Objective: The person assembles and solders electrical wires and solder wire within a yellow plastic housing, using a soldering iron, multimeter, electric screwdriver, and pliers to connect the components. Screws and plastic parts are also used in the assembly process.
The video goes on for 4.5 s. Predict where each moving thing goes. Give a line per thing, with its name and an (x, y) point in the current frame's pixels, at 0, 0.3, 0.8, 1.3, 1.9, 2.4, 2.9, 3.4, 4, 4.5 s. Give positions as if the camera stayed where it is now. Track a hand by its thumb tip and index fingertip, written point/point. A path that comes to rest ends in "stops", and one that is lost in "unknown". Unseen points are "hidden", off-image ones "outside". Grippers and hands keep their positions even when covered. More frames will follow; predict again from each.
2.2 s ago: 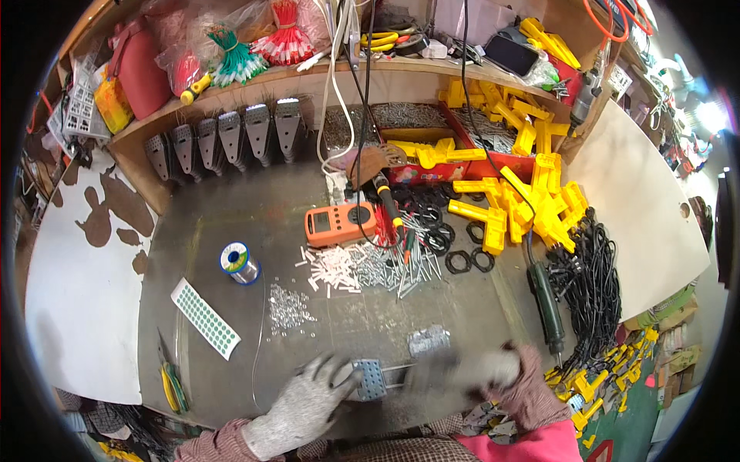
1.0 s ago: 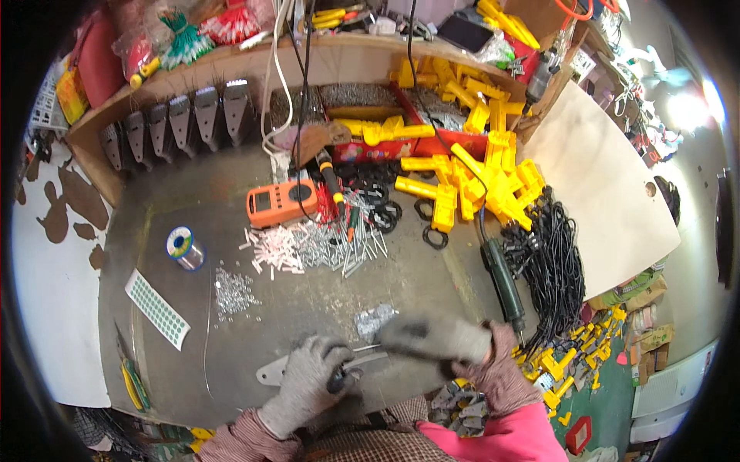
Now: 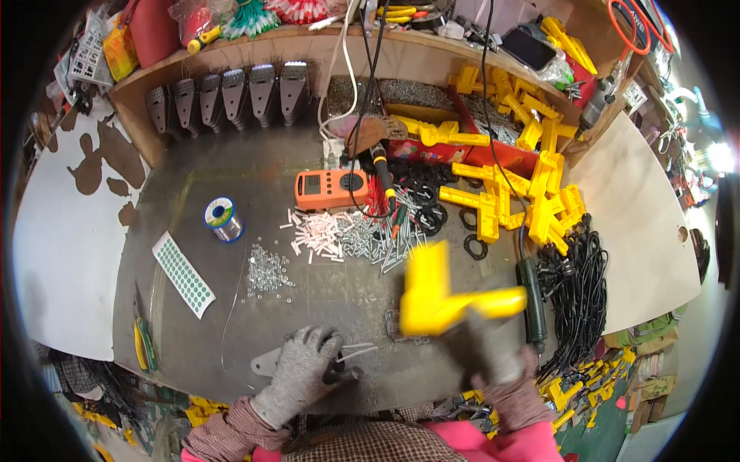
gray metal heating plate with perforated guard: (272, 364) (311, 363) (311, 363) (311, 363) (311, 363) (311, 363) (311, 363) (311, 363) (311, 363) (305, 361)
yellow T-shaped plastic housing: (442, 300) (405, 353) (405, 353) (405, 353) (396, 358) (395, 363) (399, 365) (398, 363) (398, 352) (361, 342)
long silver screw: hidden hidden hidden (421, 361) (392, 375) (407, 365) (405, 366) hidden hidden hidden
left hand: (355, 379)/(348, 339) (357, 328)/(354, 307) (398, 270)/(394, 262) (434, 324)/(434, 312) (422, 332)/(429, 317) (426, 340)/(432, 329) (411, 354)/(428, 340) (397, 356)/(412, 332) (293, 269)/(286, 255) (347, 378)/(337, 334)
right hand: (475, 300)/(483, 283) (460, 305)/(460, 287) (440, 242)/(442, 235) (436, 363)/(436, 354) (414, 378)/(409, 369) (423, 376)/(411, 363) (417, 373)/(414, 366) (418, 368)/(421, 358) (417, 377)/(421, 348) (390, 359)/(376, 316)

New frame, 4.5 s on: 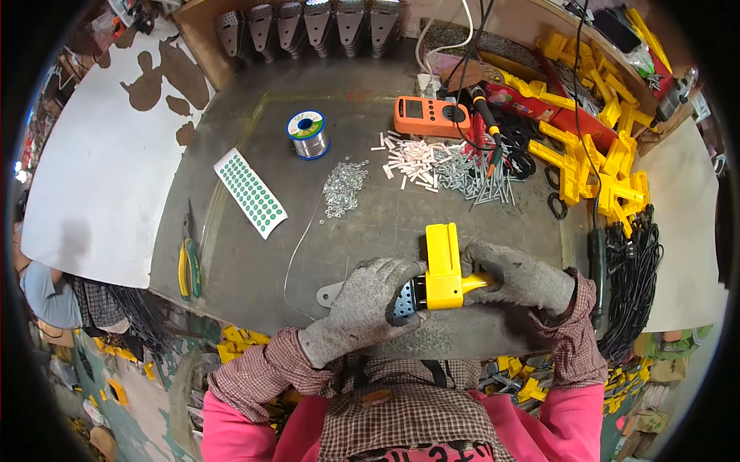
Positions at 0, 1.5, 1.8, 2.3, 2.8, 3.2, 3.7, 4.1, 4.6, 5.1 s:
gray metal heating plate with perforated guard: (370, 298) (379, 296) (381, 296) (389, 294) (389, 294) (377, 292) stops
dark green electric screwdriver: (598, 271) (610, 264) (556, 273) (552, 272) (549, 269) (549, 271) (550, 271) (550, 271) (559, 286) (555, 294)
left hand: (418, 319)/(419, 268) (431, 325)/(432, 275) (423, 322)/(428, 273) (363, 252)/(357, 220) (371, 265)/(362, 253) (407, 287)/(402, 278) (408, 290)/(410, 279) (408, 295)/(413, 279) (364, 168)/(356, 160) (360, 165)/(352, 153)
right hand: (470, 301)/(461, 254) (626, 263)/(619, 236) (592, 263)/(584, 250) (590, 263)/(582, 233) (590, 259)/(576, 230) (591, 263)/(576, 243) (594, 268)/(581, 247) (593, 267)/(581, 244) (600, 281)/(593, 251) (598, 297)/(592, 266)

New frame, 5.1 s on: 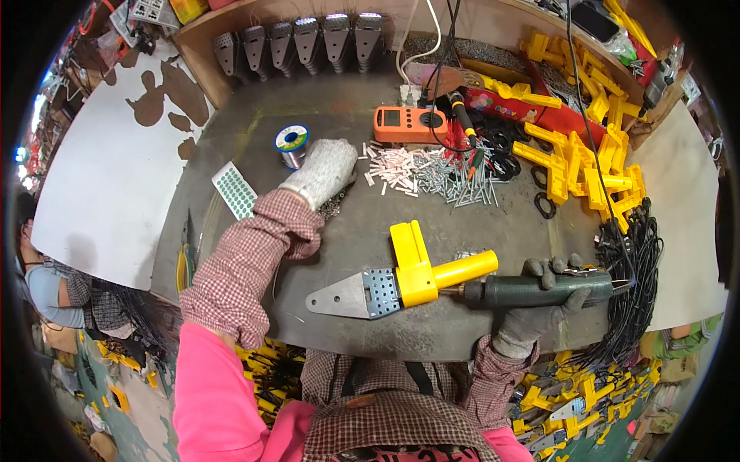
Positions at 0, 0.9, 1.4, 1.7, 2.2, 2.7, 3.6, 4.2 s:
left hand: (344, 172)/(336, 161) (389, 319)/(383, 306) (389, 318)/(386, 306) (385, 322)/(383, 306) (384, 317)/(389, 301) stops
right hand: (588, 291)/(579, 259) (583, 263)/(567, 243) (582, 261)/(564, 244) (582, 264)/(563, 237) (583, 261)/(566, 242) (581, 261)/(565, 242) (580, 260)/(562, 242) (580, 262)/(564, 250)

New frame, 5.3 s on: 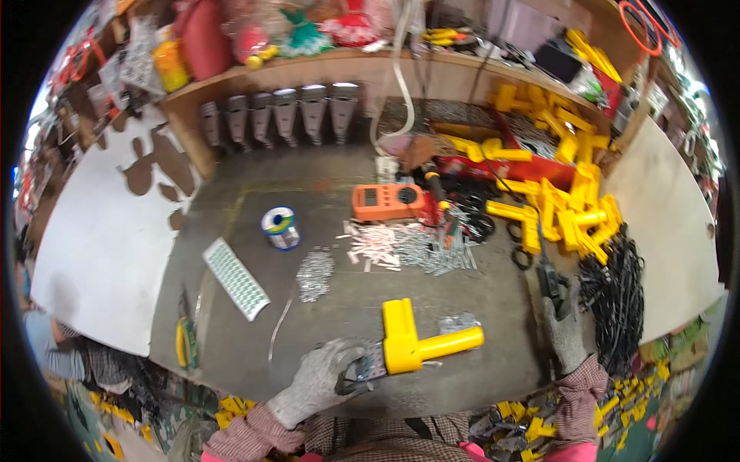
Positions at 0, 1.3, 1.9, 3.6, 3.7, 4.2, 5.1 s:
gray metal heating plate with perforated guard: (362, 367) (344, 355) stops
yellow T-shaped plastic housing: (408, 344) (391, 366) stops
dark green electric screwdriver: (554, 291) (568, 312) stops
black power cord with plug: hidden (639, 258) (519, 284) (508, 266) stops
left hand: (371, 382)/(359, 350) (346, 301)/(354, 289) (365, 307)/(358, 294) (399, 310)/(401, 303) (399, 312)/(402, 304) (388, 301)/(389, 294) (397, 315)/(398, 302)
right hand: (551, 298)/(559, 277) (643, 267)/(646, 266) (557, 298)/(552, 272) (415, 313)/(420, 307) (412, 317)/(417, 309) (416, 309)/(416, 311) (413, 318)/(410, 315)

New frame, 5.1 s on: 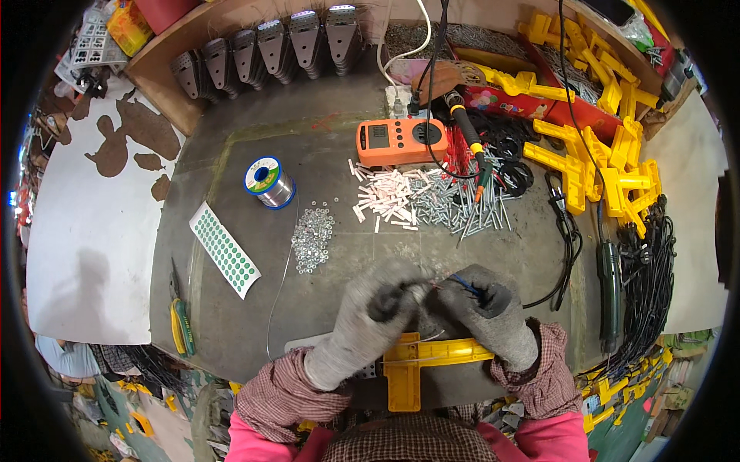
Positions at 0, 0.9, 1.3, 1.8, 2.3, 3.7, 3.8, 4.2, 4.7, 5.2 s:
black power cord with plug: (570, 246) (574, 248) (580, 250) (584, 247) (581, 249) (579, 248) (579, 248) (576, 247) (576, 247) (590, 251)
small white insulating sleeve: hidden (426, 292) (438, 298) (444, 316) (441, 306) (443, 303) (443, 303) (442, 294) (440, 284) hidden
small white insulating sleeve: hidden hidden hidden hidden (426, 288) (428, 289) (428, 291) (444, 293) hidden hidden
left hand: (425, 296)/(427, 278) (432, 303)/(437, 283) (371, 231)/(358, 218) (425, 290)/(437, 280) (430, 294)/(428, 280) (431, 298)/(432, 283) (428, 297)/(430, 283) (441, 313)/(446, 298) (425, 293)/(425, 269) (442, 240)/(448, 231)
right hand: (444, 298)/(441, 292) (449, 289)/(438, 247) (453, 272)/(443, 264) (445, 290)/(450, 290) (450, 295)/(447, 292) (453, 295)/(449, 287) (454, 297)/(444, 278) (460, 300)/(447, 256) (466, 279)/(452, 286) (477, 289)/(466, 279)

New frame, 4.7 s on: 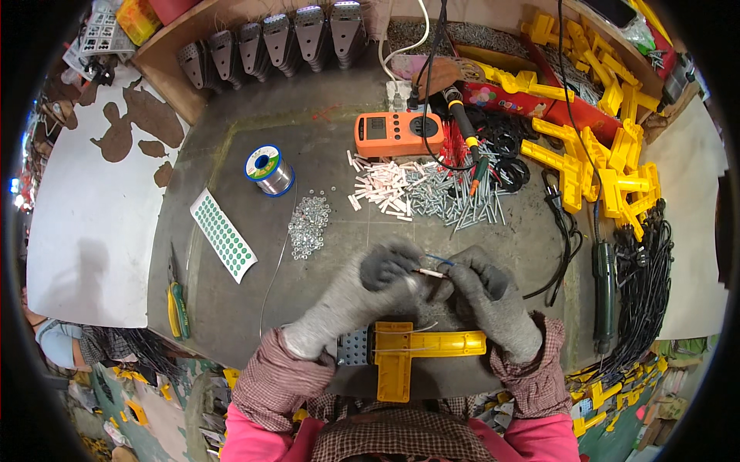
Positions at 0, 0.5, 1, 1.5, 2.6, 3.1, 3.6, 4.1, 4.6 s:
gray metal heating plate with perforated guard: (346, 346) (346, 346) (346, 346) (346, 346) (346, 346) (320, 326) (311, 329) stops
black power cord with plug: (569, 240) (583, 245) (586, 243) (575, 246) (561, 263) (561, 259) (549, 267) (539, 272) (539, 271)
short red wire piece: hidden hidden hidden (450, 248) (454, 269) (443, 304) (440, 292) (417, 298) hidden
left hand: (415, 281)/(417, 258) (435, 230)/(442, 222) (492, 180)/(504, 169) (401, 211)/(390, 181) (419, 300)/(421, 289) (396, 368)/(399, 353) (418, 318)/(417, 304) (413, 320)/(411, 303) (406, 322)/(414, 311)
right hand: (456, 268)/(443, 276) (468, 279)/(457, 268) (460, 262)/(435, 282) (443, 273)/(445, 280) (436, 289)/(434, 279) (433, 318)/(436, 306) (432, 299)/(437, 302) (429, 299)/(427, 296) (431, 298)/(430, 296)

